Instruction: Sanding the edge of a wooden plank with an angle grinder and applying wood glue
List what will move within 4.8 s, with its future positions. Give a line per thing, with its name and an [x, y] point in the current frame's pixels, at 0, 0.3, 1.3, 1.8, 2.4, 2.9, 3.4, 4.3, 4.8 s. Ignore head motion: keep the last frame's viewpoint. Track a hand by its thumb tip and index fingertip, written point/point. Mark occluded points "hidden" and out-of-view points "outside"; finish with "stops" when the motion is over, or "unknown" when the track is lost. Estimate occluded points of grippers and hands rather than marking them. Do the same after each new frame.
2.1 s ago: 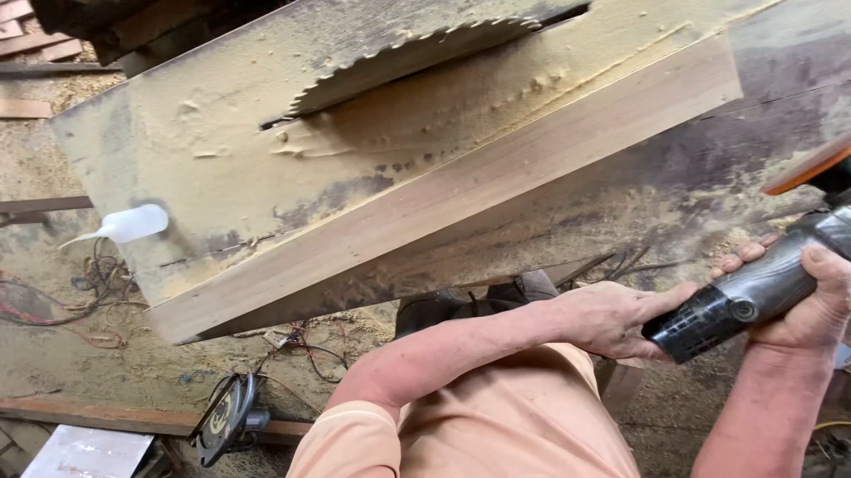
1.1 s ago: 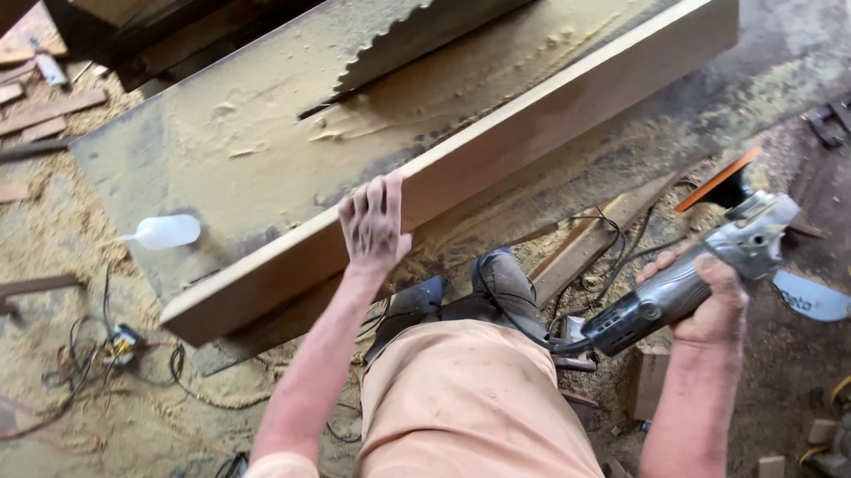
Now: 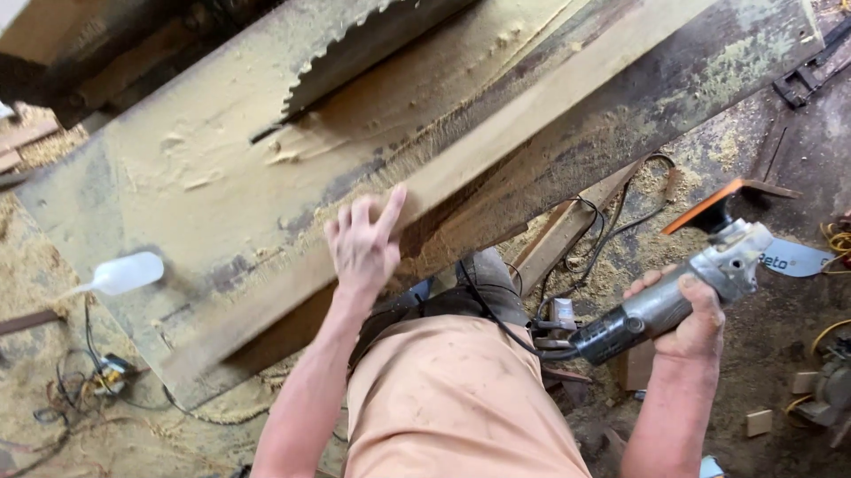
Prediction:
long wooden plank: [445, 177] [446, 168] [446, 168] [446, 168] [446, 168] [445, 199] [450, 203] [460, 178] [456, 199]
angle grinder with orange sanding disc: [685, 285] [680, 275] [567, 276] [500, 240] [411, 241] [630, 119] [640, 80] [431, 213] [560, 139]
left hand: [378, 237]/[397, 190] [473, 287]/[468, 271] [482, 386]/[496, 316] [482, 384]/[500, 304] [321, 312]/[303, 290] [282, 293]/[267, 268] [283, 294]/[269, 264] [276, 301]/[264, 266] [284, 305]/[268, 266]
right hand: [681, 289]/[665, 278] [690, 275]/[667, 253] [585, 292]/[544, 258] [475, 255]/[491, 237] [400, 277]/[427, 240] [598, 149]/[610, 130] [616, 116]/[626, 99] [423, 251]/[446, 210] [539, 177]/[551, 162]

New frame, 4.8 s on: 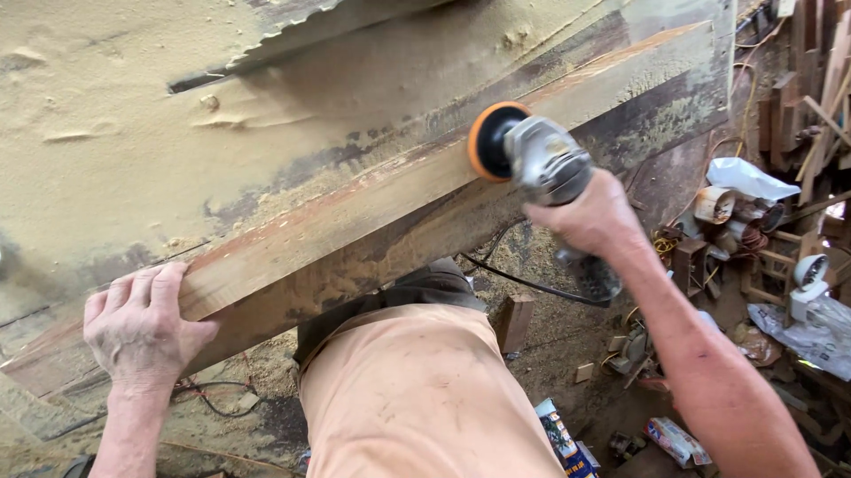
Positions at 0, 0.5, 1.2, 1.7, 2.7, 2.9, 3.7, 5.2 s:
long wooden plank: [406, 193] [402, 189] [427, 165] [319, 211] [367, 204] [359, 207] [342, 214] [364, 208]
angle grinder with orange sanding disc: [556, 179] [612, 158] [416, 243] [499, 195] [686, 122] [677, 125] [499, 197] [686, 123]
left hand: [198, 313]/[179, 267] [194, 318]/[178, 268] [192, 307]/[177, 275] [97, 355]/[58, 315] [282, 272]/[226, 243] [282, 274]/[225, 245] [260, 284]/[227, 251] [234, 290]/[221, 251]
right hand: [530, 214]/[539, 197] [581, 184]/[587, 165] [401, 282]/[414, 248] [483, 236]/[492, 208] [656, 135]/[664, 131] [644, 144]/[651, 134] [474, 239]/[496, 219] [650, 138]/[657, 130]

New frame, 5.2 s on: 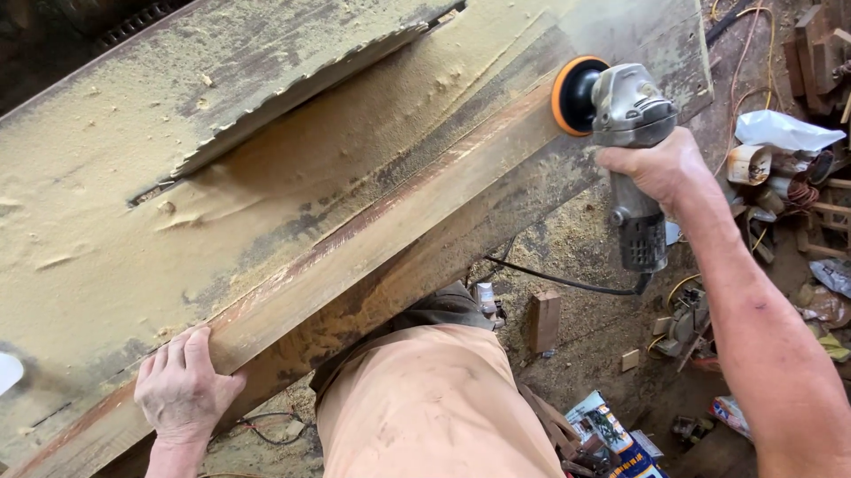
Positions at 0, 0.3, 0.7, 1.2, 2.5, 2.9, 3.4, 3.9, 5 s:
long wooden plank: [346, 255] [336, 264] [332, 266] [340, 264] [318, 264] [339, 255] [338, 256] [342, 259] [307, 264]
angle grinder with orange sanding disc: [633, 139] [538, 190] [509, 221] [626, 137] [374, 310] [489, 254] [593, 188] [644, 142] [274, 360]
left hand: [224, 364]/[204, 332] [223, 370]/[205, 332] [221, 368]/[202, 329] [231, 360]/[203, 331] [221, 351]/[209, 327] [212, 352]/[205, 330] [246, 343]/[201, 330] [228, 354]/[202, 332] [354, 436]/[369, 366]
right hand: [598, 160]/[606, 148] [512, 228]/[520, 208] [496, 257]/[508, 224] [601, 163]/[606, 144] [369, 347]/[401, 303] [470, 291]/[481, 271] [563, 218]/[572, 198] [611, 161]/[620, 154] [248, 426]/[274, 381]

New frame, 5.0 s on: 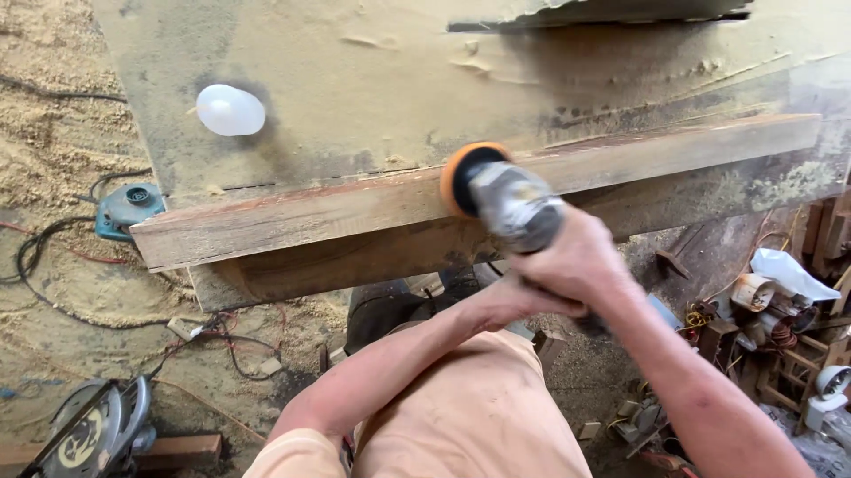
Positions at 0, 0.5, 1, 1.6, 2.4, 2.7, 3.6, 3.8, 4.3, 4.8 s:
angle grinder with orange sanding disc: [521, 219] [535, 218] [726, 204] outside [554, 197] [384, 223] [726, 189] [690, 194] [478, 195] [491, 218]
left hand: [578, 312]/[577, 267] [624, 322]/[623, 297] [750, 295]/[741, 277] outside [619, 280]/[627, 253] [494, 276]/[496, 242] [754, 273]/[743, 270] [725, 274]/[719, 265] [547, 283]/[542, 235] [590, 299]/[569, 276]
right hand: [501, 259]/[527, 233] [539, 246]/[567, 223] [738, 218]/[750, 205] [835, 191]/[837, 193] [530, 244]/[544, 220] [368, 279]/[385, 236] [695, 206]/[707, 203] [661, 218]/[678, 210] [443, 249]/[467, 218] [470, 262]/[499, 222]

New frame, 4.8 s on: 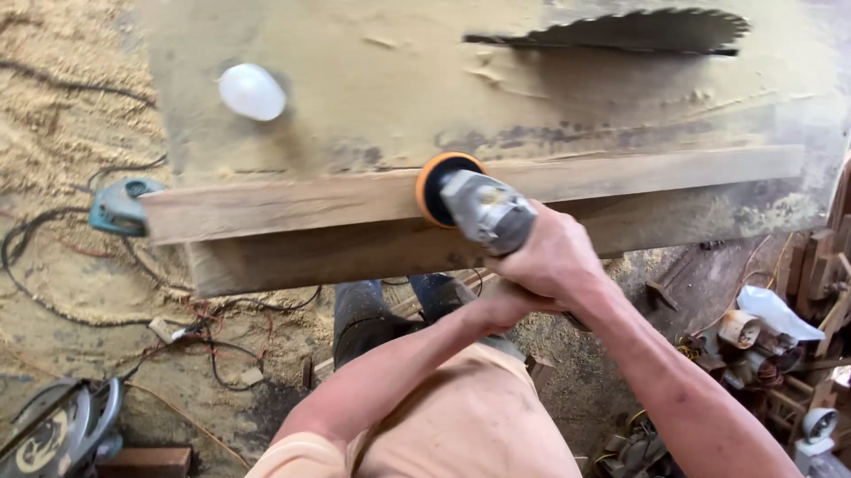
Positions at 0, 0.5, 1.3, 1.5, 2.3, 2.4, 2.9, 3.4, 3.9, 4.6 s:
long wooden plank: [512, 181] [512, 181] [512, 181] [512, 181] [512, 181] [512, 181] [512, 181] [512, 181] [512, 181] [628, 185]
angle grinder with orange sanding disc: [497, 223] [683, 215] [421, 237] [544, 229] [721, 210] [674, 210] [457, 205] [297, 233] [649, 217] [724, 310]
left hand: [590, 307]/[568, 287] [704, 298]/[704, 294] [618, 334]/[611, 308] [653, 342]/[641, 327] [741, 286]/[722, 287] [703, 290]/[703, 277] [522, 288]/[525, 256] [480, 273]/[478, 257] [639, 318]/[634, 300] [446, 215]/[444, 193]
right hand: [479, 260]/[506, 225] [654, 234]/[666, 235] [424, 270]/[452, 235] [529, 261]/[559, 243] [687, 220]/[701, 209] [644, 231]/[657, 223] [423, 250]/[451, 224] [307, 275]/[327, 236] [614, 234]/[628, 227] [695, 322]/[704, 302]

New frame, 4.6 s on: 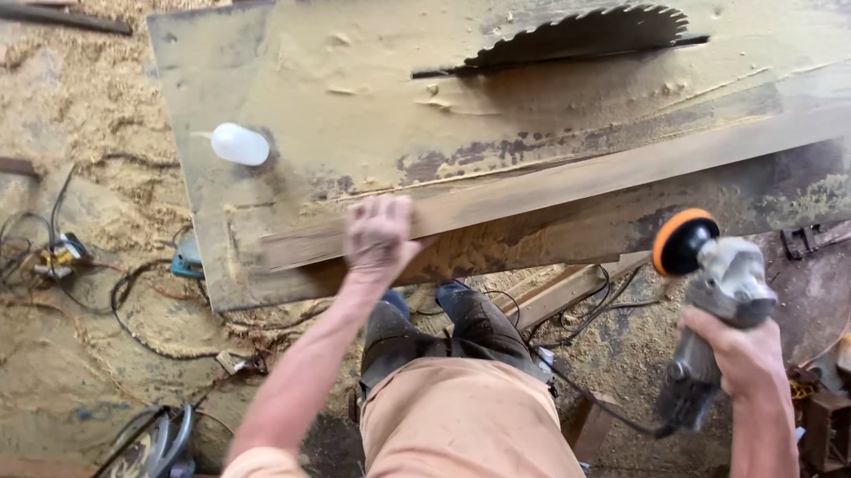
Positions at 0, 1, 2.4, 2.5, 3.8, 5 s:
long wooden plank: [585, 182] [527, 189] [527, 189] [527, 189] [529, 176] [486, 181]
angle grinder with orange sanding disc: [718, 303] [374, 247] [384, 254] [415, 249] [530, 238] [316, 277]
left hand: [418, 231]/[404, 209] [452, 311]/[460, 293] [454, 332]/[466, 309] [480, 332]/[491, 303] [300, 247]/[300, 219] [309, 259]/[299, 227]
right hand: [684, 318]/[699, 297] [339, 288]/[373, 259] [340, 295]/[372, 269] [371, 289]/[402, 265] [503, 264]/[519, 256] [285, 311]/[327, 287]

